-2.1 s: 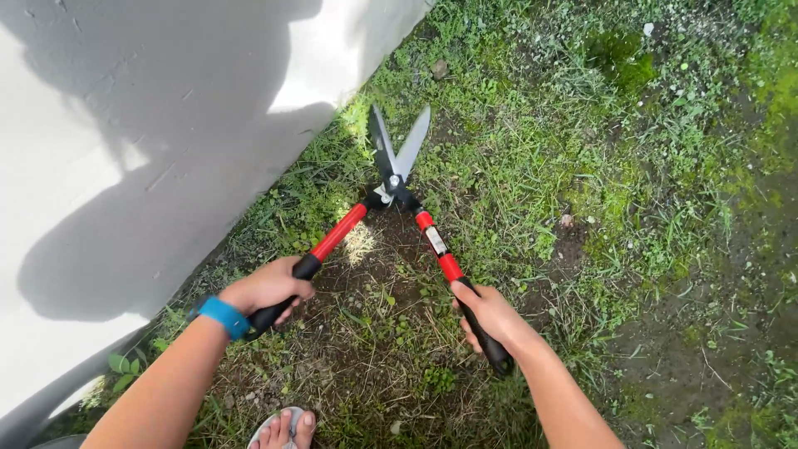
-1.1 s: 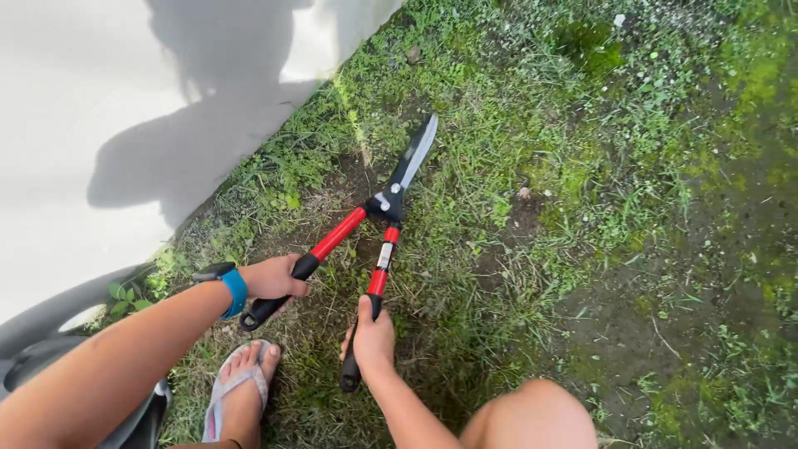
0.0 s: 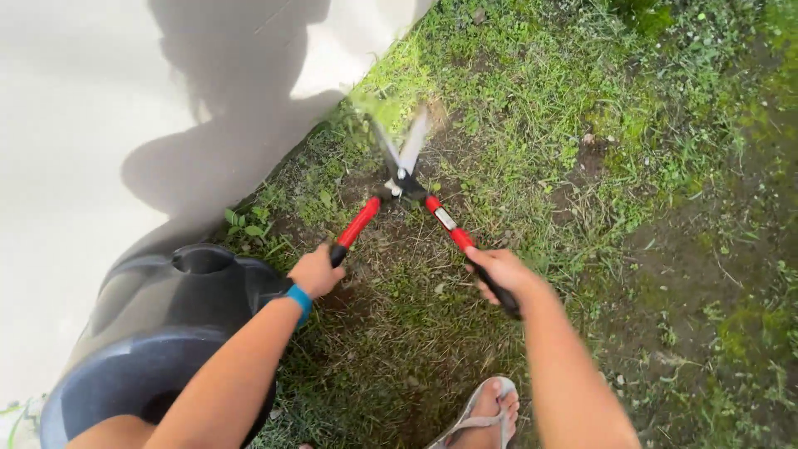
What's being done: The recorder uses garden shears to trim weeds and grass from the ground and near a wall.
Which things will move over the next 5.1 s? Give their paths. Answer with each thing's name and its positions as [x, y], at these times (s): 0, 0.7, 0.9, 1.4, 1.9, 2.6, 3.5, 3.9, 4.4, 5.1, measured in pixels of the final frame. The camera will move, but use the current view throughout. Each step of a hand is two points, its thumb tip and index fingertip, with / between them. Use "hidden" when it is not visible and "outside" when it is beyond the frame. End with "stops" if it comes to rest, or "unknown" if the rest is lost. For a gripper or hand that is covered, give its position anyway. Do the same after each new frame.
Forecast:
red and black garden shears: [403, 187] [401, 184] [390, 182] [388, 183] [418, 165] [411, 149] [384, 180] [388, 205] [402, 226] [406, 215]
left hand: [341, 269]/[327, 256] [392, 289]/[373, 280] [387, 276]/[372, 271] [370, 284]/[355, 276] [363, 244]/[352, 234] [383, 238]/[375, 230] [355, 276]/[340, 262] [387, 316]/[367, 305] [399, 352]/[382, 343] [371, 327]/[363, 319]
right hand: [469, 250]/[471, 272] [464, 244]/[473, 260] [419, 254]/[432, 263] [434, 250]/[439, 263] [471, 228]/[473, 246] [441, 206]/[446, 223] [409, 258]/[408, 270] [461, 265]/[464, 276] [506, 274]/[505, 279] [500, 269]/[504, 279]

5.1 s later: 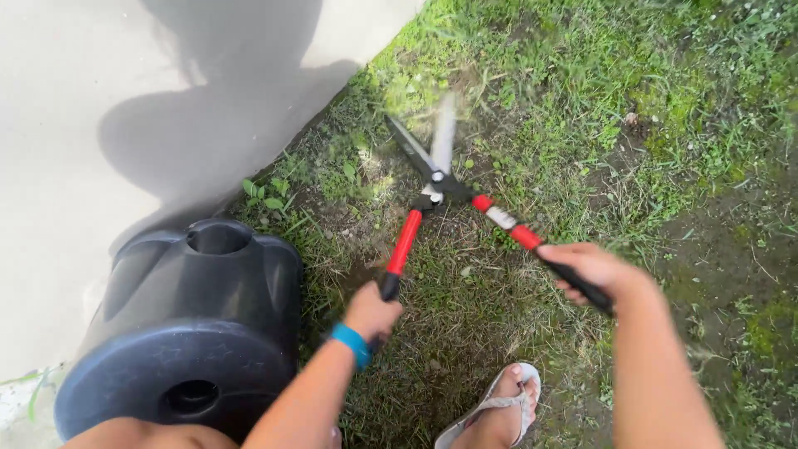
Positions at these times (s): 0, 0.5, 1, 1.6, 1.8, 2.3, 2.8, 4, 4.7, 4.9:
red and black garden shears: [440, 190] [480, 164] [543, 277] [549, 337] [543, 303] [546, 292] [547, 292] [620, 261] [662, 247] [658, 253]
left hand: [398, 305]/[388, 296] [442, 284]/[423, 269] [427, 302]/[423, 281] [428, 365]/[427, 342] [460, 391]/[454, 362] [481, 391]/[469, 363] [459, 362]/[451, 340] [535, 317]/[527, 300] [559, 280]/[555, 269] [550, 263]/[546, 252]
right hand: [544, 251]/[544, 261] [541, 263]/[537, 266] [591, 402]/[578, 404] outside [548, 412]/[535, 411] [546, 395]/[534, 400] [555, 395]/[546, 397] [600, 341]/[586, 354] [650, 328]/[632, 344] [670, 344]/[651, 361]

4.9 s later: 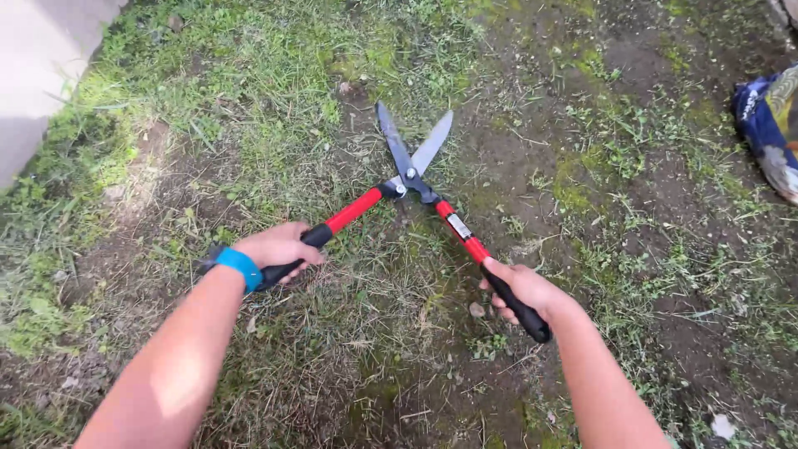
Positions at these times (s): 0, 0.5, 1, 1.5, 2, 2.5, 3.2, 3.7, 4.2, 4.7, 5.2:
red and black garden shears: [410, 183] [360, 214] [285, 189] [295, 171] [327, 175] [318, 192] [279, 254] [277, 241] [279, 261] [290, 266] [326, 315]
left hand: [323, 261]/[317, 252] [269, 348]/[264, 331] [260, 314]/[254, 295] [256, 282]/[246, 273] [306, 284]/[299, 268] [288, 306]/[284, 289] [205, 407]/[207, 388] [213, 385]/[206, 372] [216, 419]/[205, 408] [280, 426]/[269, 404] outside
right hand: [486, 260]/[487, 288] [467, 298]/[468, 319] [373, 253]/[377, 282] [357, 246]/[360, 273] [385, 253]/[384, 282] [388, 267]/[387, 296] [402, 305]/[407, 341] [389, 296]/[396, 329] [401, 318]/[406, 352] [363, 360]/[365, 393] [402, 424]/outside

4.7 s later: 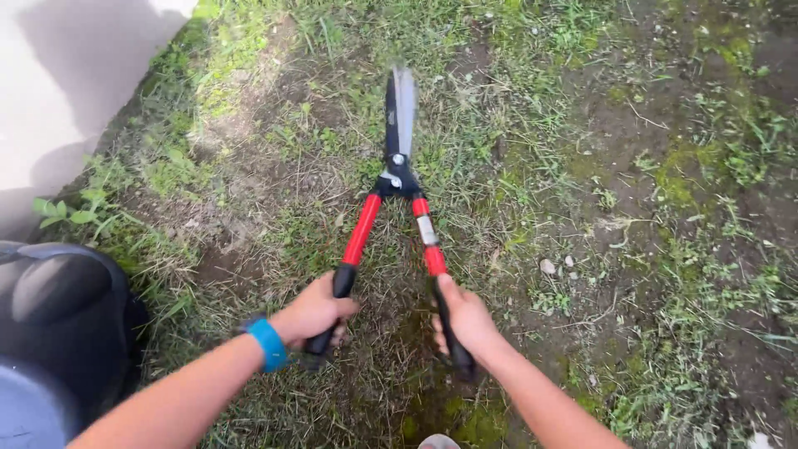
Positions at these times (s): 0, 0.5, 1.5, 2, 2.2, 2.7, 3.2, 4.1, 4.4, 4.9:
red and black garden shears: [398, 176] [413, 231] [453, 215] [485, 326] [513, 280] [487, 324] [489, 322] [370, 243] [378, 242] [304, 213]
left hand: [358, 310]/[349, 291] [351, 372]/[350, 343] [391, 336]/[386, 320] [334, 386]/[355, 361] [403, 389]/[407, 365] [365, 434]/[372, 406] outside/[409, 437] [345, 408]/[338, 378] [258, 369]/[262, 345] [235, 361]/[233, 343]
right hand: [444, 275]/[436, 305] [459, 343]/[449, 371] [472, 317]/[455, 346] outside [540, 421]/[520, 444] outside unknown

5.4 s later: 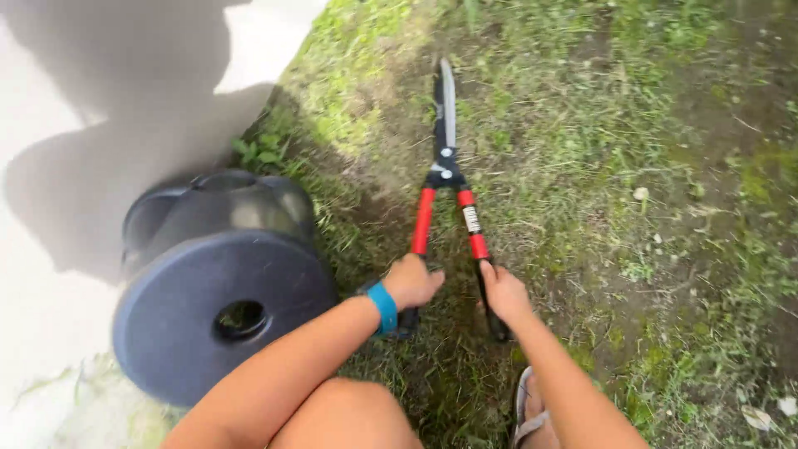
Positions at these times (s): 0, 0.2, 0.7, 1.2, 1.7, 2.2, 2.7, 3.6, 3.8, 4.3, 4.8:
red and black garden shears: [446, 170] [443, 171] [443, 171] [443, 171] [443, 171] [445, 178] [345, 226] [302, 257] [317, 234] [366, 231] [360, 197]
black plastic stool: [222, 284] [222, 284] [253, 280] [172, 375] [127, 432] stops
left hand: [434, 271]/[404, 262] [366, 207]/[360, 205] [120, 278]/[125, 269] [147, 305]/[121, 301] [322, 283]/[313, 283] [433, 285]/[424, 283] [322, 354]/[316, 364] [306, 365]/[303, 375] [315, 330]/[311, 345] [331, 329]/[325, 338] [314, 289]/[306, 305]
right hand: [482, 265]/[482, 272] [438, 242]/[446, 231] [312, 197]/[317, 210] [259, 299]/[271, 291] [332, 276]/[327, 273] [467, 276]/[489, 257] [425, 322]/[434, 288] [386, 330]/[388, 292] [397, 303]/[395, 270] [441, 312]/[444, 274] [445, 263]/[442, 230]

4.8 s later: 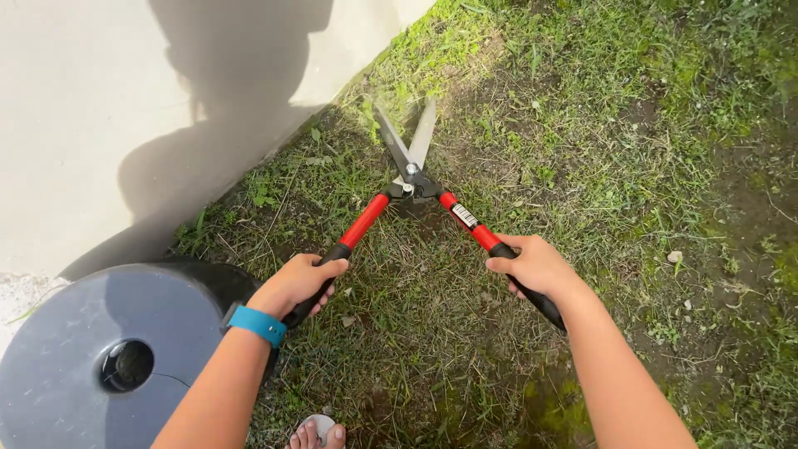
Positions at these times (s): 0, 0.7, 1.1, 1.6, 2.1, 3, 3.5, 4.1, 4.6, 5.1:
red and black garden shears: [414, 183] [403, 209] [414, 182] [429, 130] [433, 116] [430, 241] [395, 244] [371, 264] [382, 250] [490, 319]
left hand: [348, 264]/[336, 279] [352, 303]/[341, 313] [353, 270]/[346, 277] [377, 204]/[366, 213] [366, 181]/[352, 187] [338, 326]/[323, 320] [331, 372]/[314, 360] [338, 391]/[321, 383] [331, 372]/[317, 354] [357, 367]/[355, 344]
right hand: [482, 263]/[483, 234] [467, 296]/[469, 262] [457, 286]/[465, 263] [484, 217]/[483, 211] [490, 200]/[493, 190] [556, 323]/[551, 306] [492, 372]/[493, 339] [462, 375]/[462, 343] [456, 370]/[462, 338] outside/[582, 427]

